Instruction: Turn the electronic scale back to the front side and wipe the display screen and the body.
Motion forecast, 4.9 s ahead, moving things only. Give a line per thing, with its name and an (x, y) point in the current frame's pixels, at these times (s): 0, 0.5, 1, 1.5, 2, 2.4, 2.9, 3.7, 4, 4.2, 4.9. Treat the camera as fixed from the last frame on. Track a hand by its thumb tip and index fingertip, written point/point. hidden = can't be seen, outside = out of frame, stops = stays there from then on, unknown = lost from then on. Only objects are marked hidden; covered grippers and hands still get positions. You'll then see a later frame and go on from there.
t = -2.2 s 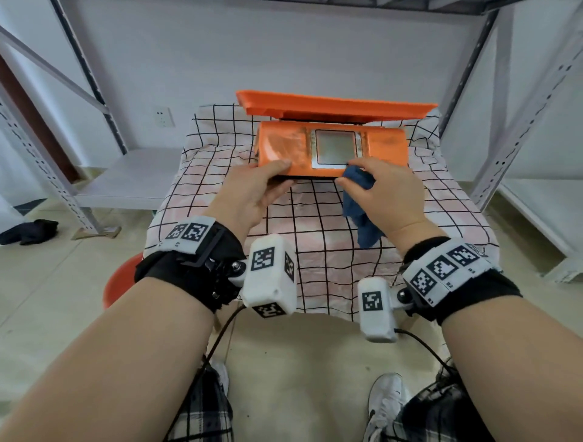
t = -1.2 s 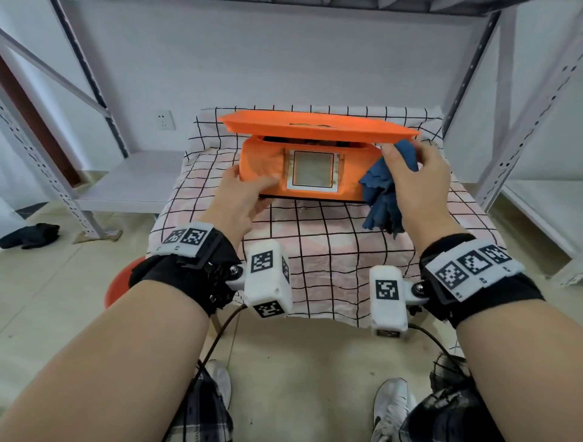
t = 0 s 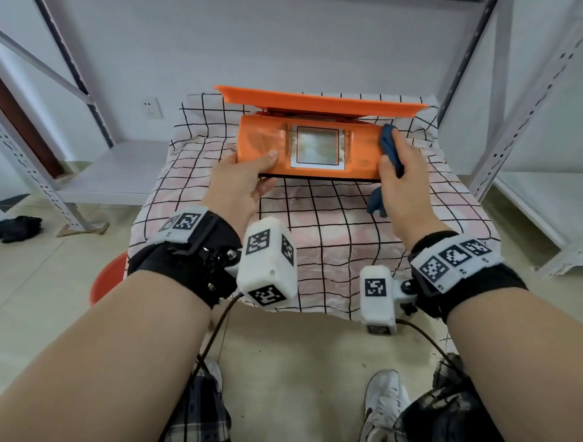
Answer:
orange electronic scale: (318, 133) (323, 129) (325, 128) (326, 140) (317, 141) (306, 153) stops
blue cloth: (387, 162) (390, 143) (389, 142) (389, 148) (375, 157) (352, 181) (342, 193) (373, 177) (346, 188) (343, 171) (333, 183)
left hand: (275, 153)/(262, 151) (279, 174)/(248, 130) (243, 102)/(238, 109) (287, 112)/(280, 108) (275, 112)/(273, 116) (265, 149)/(261, 148) (267, 152)/(262, 141) (267, 159)/(259, 146) (268, 154)/(258, 142) (259, 152)/(249, 141) (250, 156)/(239, 145)
right hand: (383, 155)/(393, 126) (361, 173)/(396, 115) (362, 169)/(399, 118) (366, 181)/(394, 127) (377, 169)/(376, 145) (350, 193)/(348, 171) (348, 203)/(336, 182) (372, 190)/(374, 175) (350, 199)/(345, 184) (340, 180)/(341, 167) (338, 195)/(332, 177)

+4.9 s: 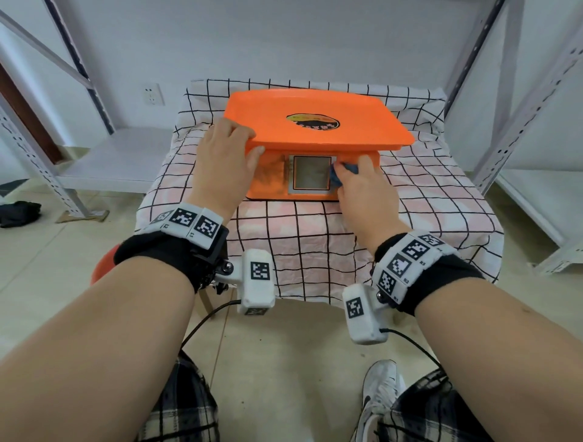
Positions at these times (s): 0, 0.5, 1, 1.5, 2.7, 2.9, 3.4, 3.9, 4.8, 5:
blue cloth: (340, 173) (336, 167) (334, 165) (334, 170) (361, 167) (295, 177) (328, 192) (350, 186) (339, 175) (300, 179)
left hand: (259, 144)/(247, 132) (260, 140)/(249, 136) (257, 136)/(250, 139) (253, 142)/(243, 127) (253, 133)/(242, 132) (253, 139)/(242, 135) (249, 130)/(237, 141) (259, 145)/(244, 134) (256, 142)/(244, 135) (254, 141)/(246, 140)
right hand: (345, 185)/(339, 167) (346, 177)/(338, 160) (344, 177)/(339, 160) (345, 179)/(341, 166) (359, 172)/(366, 162) (304, 200)/(294, 177) (330, 195)/(331, 194) (355, 189)/(354, 185) (345, 177)/(346, 171) (308, 191)/(302, 178)

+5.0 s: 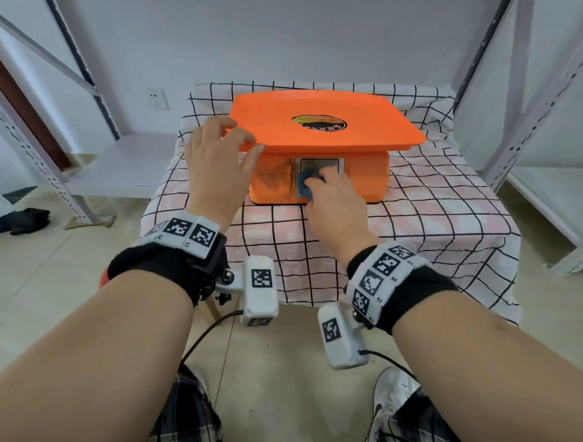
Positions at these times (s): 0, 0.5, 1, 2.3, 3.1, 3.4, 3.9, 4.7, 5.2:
blue cloth: (306, 182) (318, 172) (386, 169) (328, 170) (299, 176) (300, 195) (299, 190) (338, 177) (307, 197)
left hand: (259, 144)/(251, 143) (250, 142)/(244, 147) (256, 146)/(241, 143) (252, 124)/(247, 129) (242, 146)/(234, 145) stops
right hand: (315, 194)/(308, 181) (312, 185)/(315, 172) (388, 176)/(389, 168) (331, 180)/(332, 155) (301, 179)/(296, 167) (307, 199)/(300, 182) (305, 190)/(293, 180) (346, 191)/(339, 162) (317, 200)/(304, 194)

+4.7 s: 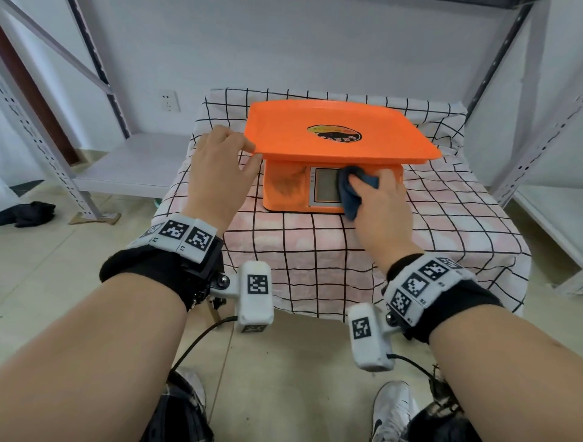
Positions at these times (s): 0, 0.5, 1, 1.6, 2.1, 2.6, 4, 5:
blue cloth: (351, 189) (319, 207) (312, 202) (321, 205) (307, 205) (376, 182) (307, 206) (265, 200)
left hand: (256, 151)/(250, 148) (256, 154)/(250, 150) (255, 154)/(249, 149) (257, 158)/(248, 150) (257, 160)/(249, 150) (256, 159)/(246, 135) (261, 152)/(251, 152) (245, 150)/(248, 137)
right hand: (358, 202)/(352, 174) (329, 210)/(316, 203) (318, 207)/(308, 202) (331, 207)/(321, 203) (315, 213)/(306, 210) (378, 189)/(371, 183) (319, 205)/(316, 176) (275, 210)/(266, 181)

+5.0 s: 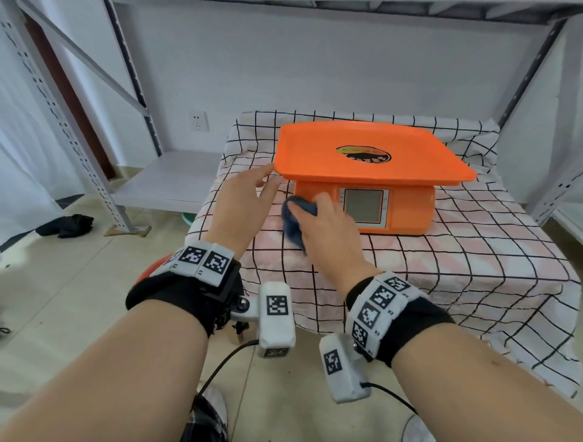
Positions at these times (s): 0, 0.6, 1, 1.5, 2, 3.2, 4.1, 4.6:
blue cloth: (294, 220) (293, 219) (320, 216) (357, 226) (318, 220) (388, 220) (401, 221) (408, 237)
left hand: (278, 172)/(280, 160) (275, 173)/(279, 164) (274, 176)/(278, 164) (303, 167)/(282, 156) (296, 170)/(277, 156) (301, 170)/(279, 155) (300, 169)/(266, 149) (300, 169)/(279, 157)
right hand: (304, 230)/(295, 201) (306, 216)/(301, 183) (334, 211)/(335, 178) (371, 224)/(373, 186) (336, 210)/(325, 185) (414, 214)/(412, 182) (425, 215)/(424, 193) (426, 224)/(431, 232)

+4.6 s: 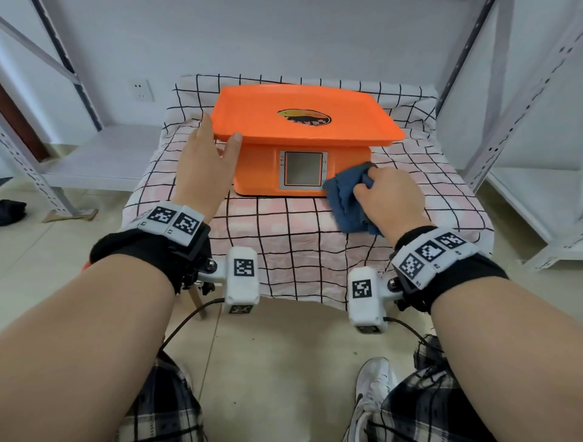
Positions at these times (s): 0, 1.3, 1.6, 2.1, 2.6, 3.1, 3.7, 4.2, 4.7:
orange electronic scale: (304, 139) (304, 139) (304, 139) (304, 139) (304, 139) (304, 139) (304, 139) (304, 139) (310, 128)
blue cloth: (349, 198) (339, 194) (349, 190) (278, 135) (219, 154) (272, 116) (225, 134) (334, 207) (304, 181)
left hand: (236, 131)/(216, 120) (229, 137)/(206, 113) (230, 137)/(220, 127) (246, 138)/(233, 132) (194, 146)/(193, 129) (203, 120)/(190, 149) (185, 111)/(176, 132) (207, 106)/(199, 125) (227, 118)/(222, 124)
right hand: (365, 184)/(369, 191) (353, 187)/(345, 157) (361, 172)/(353, 167) (280, 137)/(274, 120) (222, 136)/(221, 120) (276, 102)/(282, 69) (227, 122)/(210, 122) (321, 132)/(318, 176) (311, 130)/(328, 143)

